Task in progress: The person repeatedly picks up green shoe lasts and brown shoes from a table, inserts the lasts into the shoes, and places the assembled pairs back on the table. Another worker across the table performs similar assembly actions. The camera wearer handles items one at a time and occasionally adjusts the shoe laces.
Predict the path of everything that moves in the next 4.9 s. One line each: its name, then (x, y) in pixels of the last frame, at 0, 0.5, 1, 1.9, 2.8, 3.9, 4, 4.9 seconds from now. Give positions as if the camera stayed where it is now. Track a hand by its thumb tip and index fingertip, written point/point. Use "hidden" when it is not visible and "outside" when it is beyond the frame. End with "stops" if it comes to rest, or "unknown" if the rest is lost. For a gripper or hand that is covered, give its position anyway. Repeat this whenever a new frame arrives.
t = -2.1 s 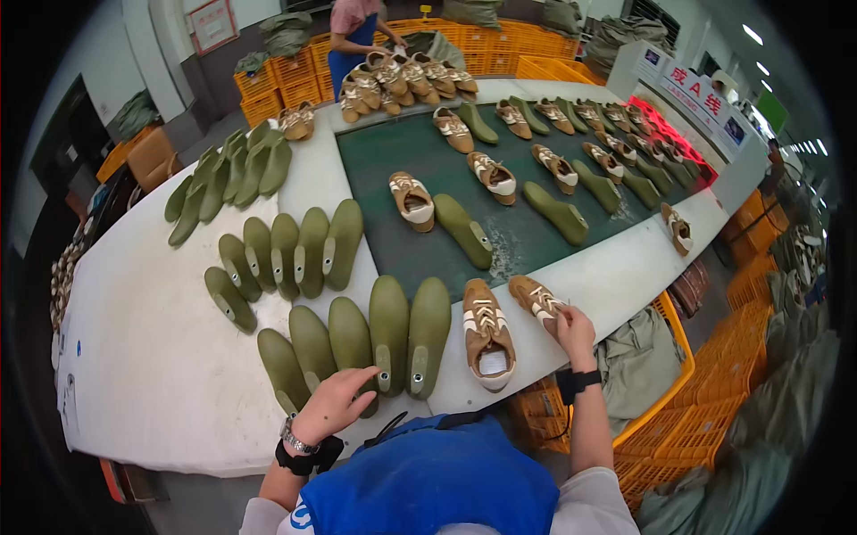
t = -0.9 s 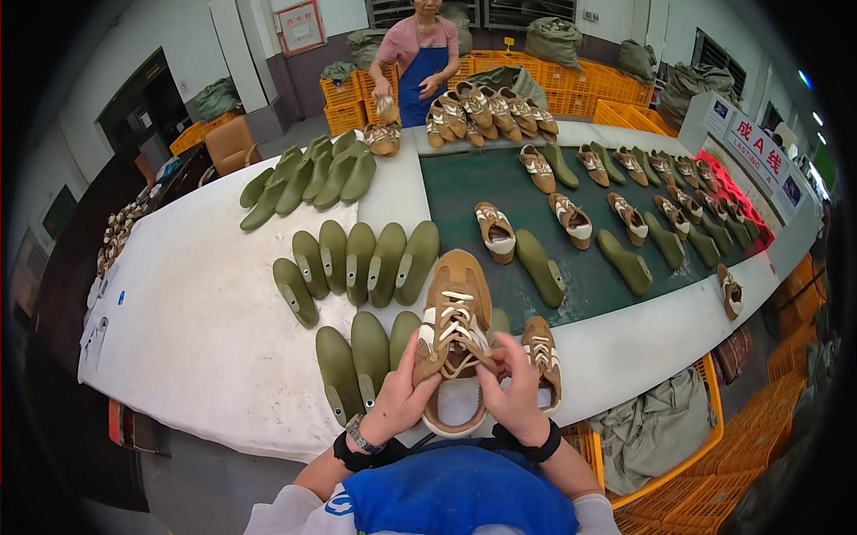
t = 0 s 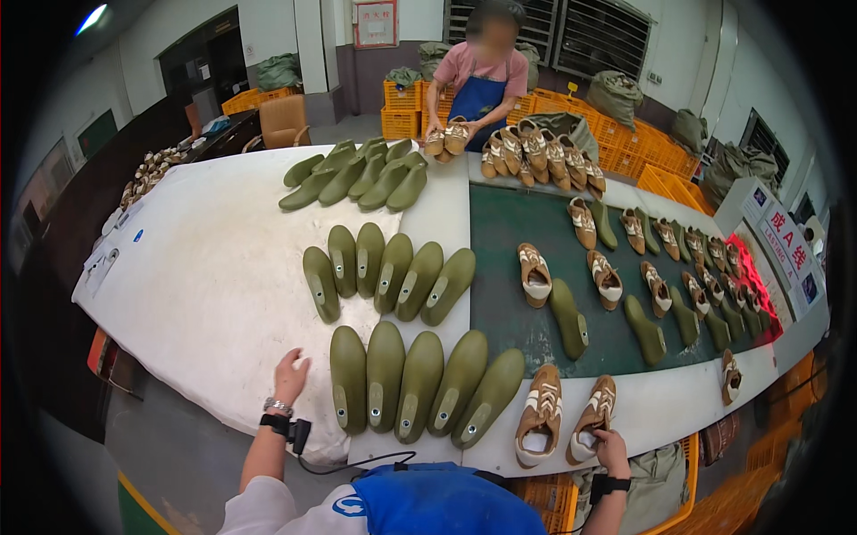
brown sneaker with white stripes: (592, 419) (624, 401) stops
brown sneaker with white stripes: (540, 415) (540, 415) (540, 415) (540, 415) (572, 402) (600, 412) stops
brown sneaker with white stripes: (457, 135) (457, 135) (410, 219) (567, 373) (510, 354) (595, 421) (613, 416) (440, 366)
brown sneaker with white stripes: (434, 142) (434, 142) (363, 230) (517, 336) (428, 362) (571, 414) (560, 407) (560, 407)
brown sneaker with white stripes: hidden (433, 176) (399, 266) (567, 306) (466, 295) hidden hidden (529, 424)
left hand: (308, 360)/(299, 350) (333, 294)/(311, 273) (390, 235)/(392, 239) (446, 385)/(462, 345) (422, 341)/(442, 340) (532, 401)/(548, 403) (538, 409)/(547, 413) (437, 380)/(443, 365)
right hand: (603, 443)/(596, 434) (531, 295)/(523, 289) (417, 227)/(405, 234) (466, 405)/(479, 379) (553, 436)/(558, 418) (599, 435)/(617, 414) (589, 427)/(593, 404) (458, 400)/(458, 370)

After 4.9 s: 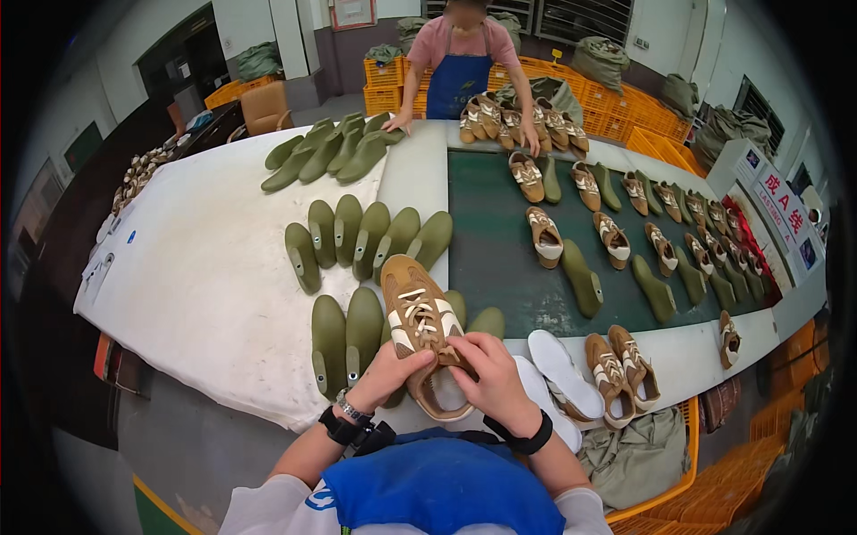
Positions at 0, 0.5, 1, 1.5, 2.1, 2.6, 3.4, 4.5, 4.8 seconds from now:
brown sneaker with white stripes: (423, 334) (442, 324) (452, 336) (455, 344) (353, 313) (354, 314) (418, 280) (482, 236) (482, 236)
green shoe last: (486, 325) (486, 325) hidden hidden (465, 350) (501, 280) (511, 269) stops
left hand: (430, 352)/(435, 336) (428, 361)/(425, 328) (406, 341)/(404, 307) (423, 383)/(434, 377) (327, 330)/(321, 299) (326, 345)/(322, 318) (411, 311)/(407, 283) (410, 369)/(403, 351) (406, 366)/(398, 350)
right hand: (453, 372)/(450, 340) (462, 368)/(456, 340) (461, 388)/(442, 384) (490, 345)/(513, 326) (431, 400)/(439, 383) (498, 306)/(497, 303) (421, 359)/(421, 342) (415, 361)/(419, 338) (507, 368)/(515, 345)

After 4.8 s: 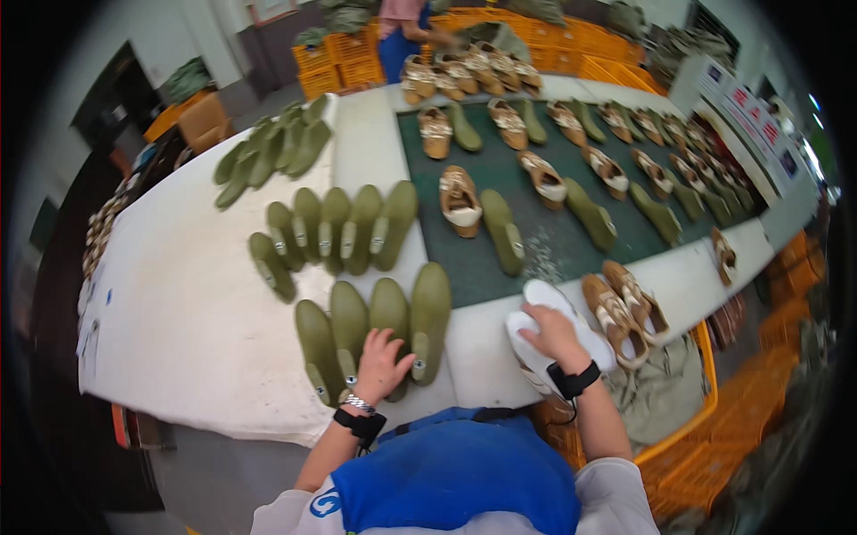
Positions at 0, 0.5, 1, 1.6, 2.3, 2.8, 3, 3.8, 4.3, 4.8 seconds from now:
brown sneaker with white stripes: (570, 322) (614, 289) (415, 333) (394, 360) (407, 358) (398, 355) (398, 370) (371, 368) (387, 349) (387, 333)
left hand: (412, 359)/(399, 343) (405, 356)/(400, 336) (441, 336)/(427, 298) (426, 338)/(413, 308) (413, 348)/(403, 326) (406, 347)/(407, 323) (414, 354)/(415, 327) (411, 352)/(414, 324) (421, 355)/(440, 339) (423, 377)/(422, 388)
right hand: (521, 335)/(523, 308) (601, 321)/(614, 296) (496, 368)/(499, 322) (464, 355)/(467, 323) (447, 377)/(447, 371) (440, 382)/(450, 354) (430, 367)/(444, 346) (431, 385)/(438, 375) (452, 352)/(456, 340) (474, 329)/(484, 329)

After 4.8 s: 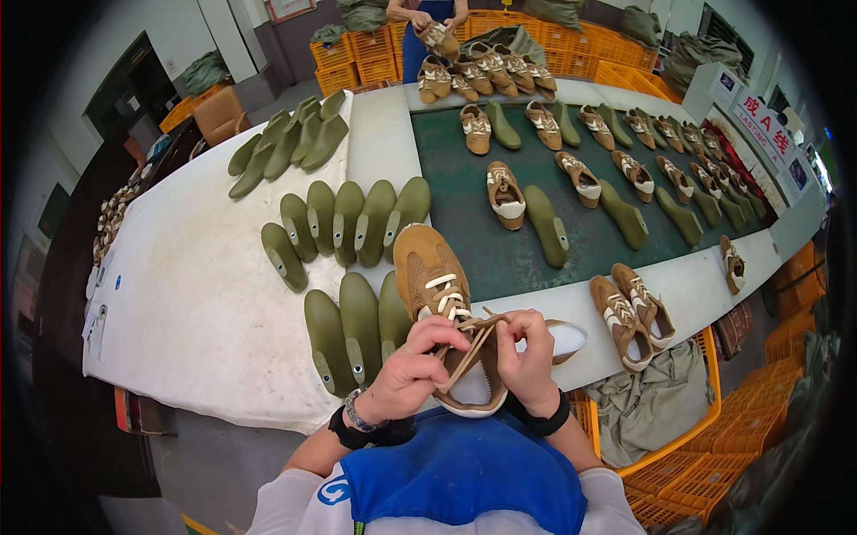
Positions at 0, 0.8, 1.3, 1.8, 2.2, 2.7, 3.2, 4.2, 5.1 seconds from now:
brown sneaker with white stripes: (446, 316) (491, 339) hidden hidden hidden hidden hidden (484, 331) (466, 313)
brown sneaker with white stripes: (558, 340) (592, 305) (510, 303) (485, 315) (476, 310) (475, 313) (457, 310) (553, 318) (566, 312)
left hand: (443, 376)/(441, 388) (491, 335)/(498, 328) (485, 330)/(478, 291) (465, 338)/(463, 321) (464, 345)/(462, 326) (457, 350)/(454, 334) (437, 342)/(447, 315) (426, 364)/(440, 333) (445, 357)/(447, 326)
right hand: (496, 328)/(508, 328) (588, 323)/(596, 311) (530, 323)/(522, 303) (488, 341)/(492, 321) (488, 348)/(483, 331) (473, 376)/(494, 380) (479, 350)/(488, 321) (570, 315)/(575, 294) (494, 332)/(491, 315)

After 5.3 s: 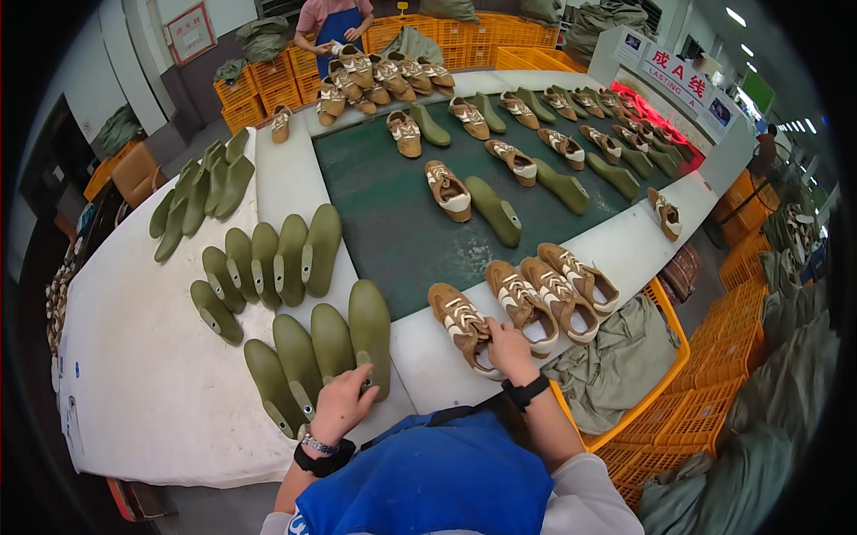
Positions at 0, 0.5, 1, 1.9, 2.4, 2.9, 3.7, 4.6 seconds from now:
green shoe last: (370, 334) (370, 334) (370, 334) (370, 334) (370, 334) (370, 334) (370, 334) (416, 227)
left hand: (375, 389)/(369, 366) (341, 391)/(329, 369) (357, 383)/(345, 364) unknown
right hand: (490, 341)/(487, 320) (365, 387)/(360, 367) (367, 386)/(366, 372) (367, 386)/(367, 374) (364, 386)/(365, 373) (366, 385)/(366, 373) (364, 383)/(362, 371) (435, 255)/(434, 255)

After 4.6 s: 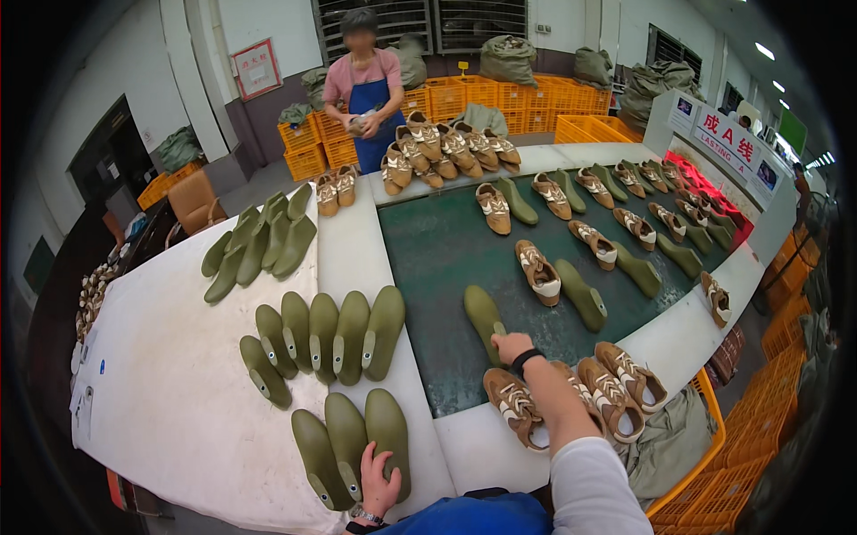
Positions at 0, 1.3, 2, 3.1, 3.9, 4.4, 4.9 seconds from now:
brown sneaker with white stripes: (516, 408) (486, 442) (456, 458) stops
green shoe last: (485, 322) (504, 325) stops
brown sneaker with white stripes: hidden (291, 212) (291, 212) (541, 391) (522, 482) (478, 462) (467, 492)
brown sneaker with white stripes: hidden (317, 213) (317, 213) (535, 419) (543, 470) (573, 411) (559, 422)
brown sneaker with white stripes: hidden (294, 250) (294, 250) (474, 435) (526, 433) stops
left hand: (397, 472)/(390, 456) (404, 466)/(393, 445) (291, 313)/(282, 307) (451, 397)/(482, 363) (485, 466)/(503, 426) (439, 431)/(455, 409) (451, 458)/(467, 443)
right hand: (498, 347)/(497, 347) (485, 464)/(484, 435) (418, 296)/(414, 292) (454, 453)/(464, 421) (553, 483)/(559, 468) (608, 432)/(594, 431) (501, 481)/(515, 443)

